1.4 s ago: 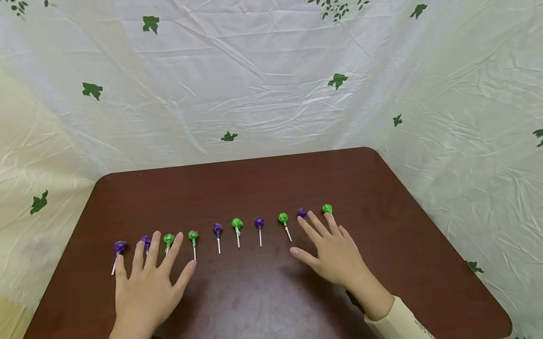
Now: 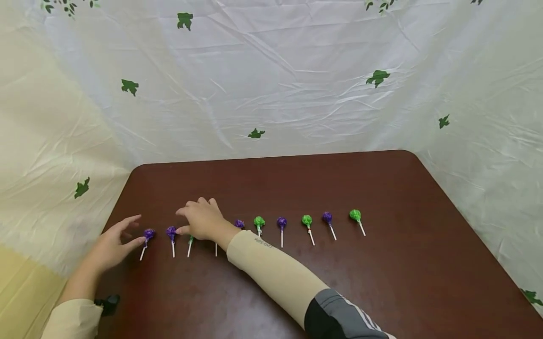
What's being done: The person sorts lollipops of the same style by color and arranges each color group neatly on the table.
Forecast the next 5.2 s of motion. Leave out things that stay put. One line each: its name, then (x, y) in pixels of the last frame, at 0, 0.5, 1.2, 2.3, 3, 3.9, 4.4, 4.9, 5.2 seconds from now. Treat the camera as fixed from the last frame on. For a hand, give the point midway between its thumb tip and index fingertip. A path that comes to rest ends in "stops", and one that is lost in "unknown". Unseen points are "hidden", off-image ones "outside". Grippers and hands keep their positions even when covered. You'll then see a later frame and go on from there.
purple lollipop: (148, 237) (148, 237) (147, 237) (144, 222) (160, 202) (164, 204) stops
left hand: (158, 226) (161, 229) (164, 232) (161, 219) (175, 197) stops

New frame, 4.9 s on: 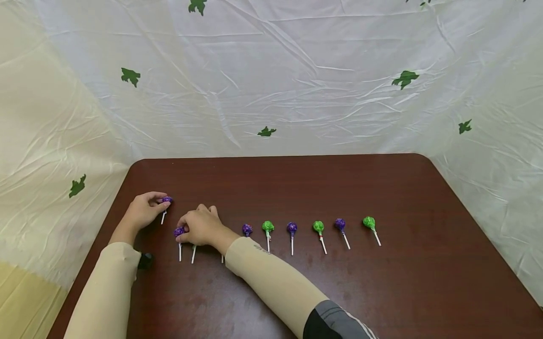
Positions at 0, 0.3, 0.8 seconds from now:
purple lollipop: (179, 235) (180, 231) (202, 200)
right hand: (188, 235) (190, 229) (211, 199)

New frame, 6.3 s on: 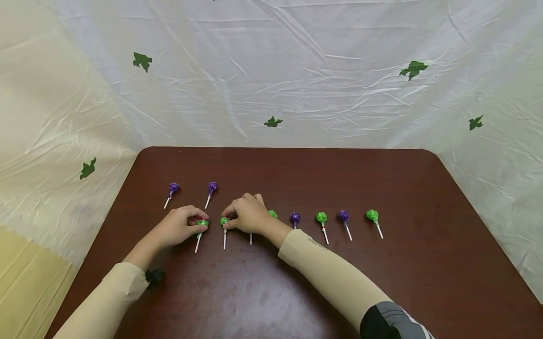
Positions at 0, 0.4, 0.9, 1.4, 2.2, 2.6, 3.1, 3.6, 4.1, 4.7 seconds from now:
green lollipop: (202, 227) (189, 232) (158, 250) stops
green lollipop with red mark: (225, 225) (225, 225) (227, 226) (228, 227) (222, 234) (206, 251) (196, 265) (195, 265) (197, 265) (206, 280)
left hand: (218, 223) (205, 227) (178, 243) (176, 248) (177, 248) (177, 248) (177, 248) (177, 247) (176, 246) (180, 235)
right hand: (232, 221) (233, 222) (233, 222) (233, 222) (227, 227) (211, 244) (202, 256) (201, 256) (200, 255) (235, 222)

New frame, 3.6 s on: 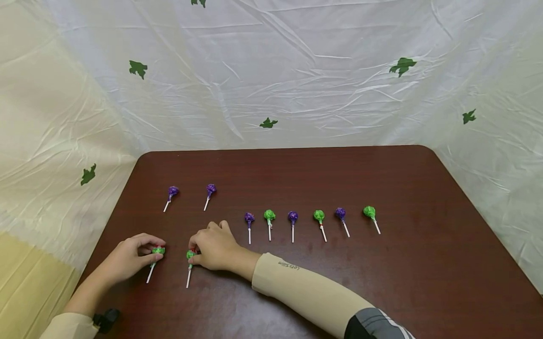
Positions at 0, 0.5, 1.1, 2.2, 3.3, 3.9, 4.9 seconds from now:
purple lollipop: (249, 221) (249, 221) (249, 221) (249, 221) (249, 218) (251, 219) (249, 192)
left hand: (177, 249) (176, 247) (179, 237) (257, 217) (261, 218) (260, 218) (259, 190)
right hand: (201, 256) (200, 256) (233, 222) (275, 211) (273, 214) stops

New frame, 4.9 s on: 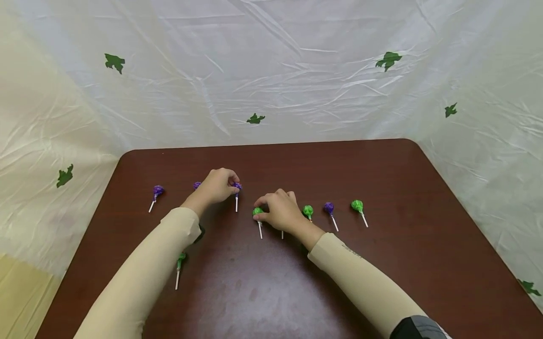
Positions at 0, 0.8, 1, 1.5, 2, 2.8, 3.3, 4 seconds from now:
green lollipop: (258, 216) (257, 216) (257, 215) (258, 216) (257, 216) (233, 249) (228, 258) (230, 256)
right hand: (262, 212) (263, 212) (262, 212) (262, 212) (262, 213) (239, 245) (235, 256) (236, 254)

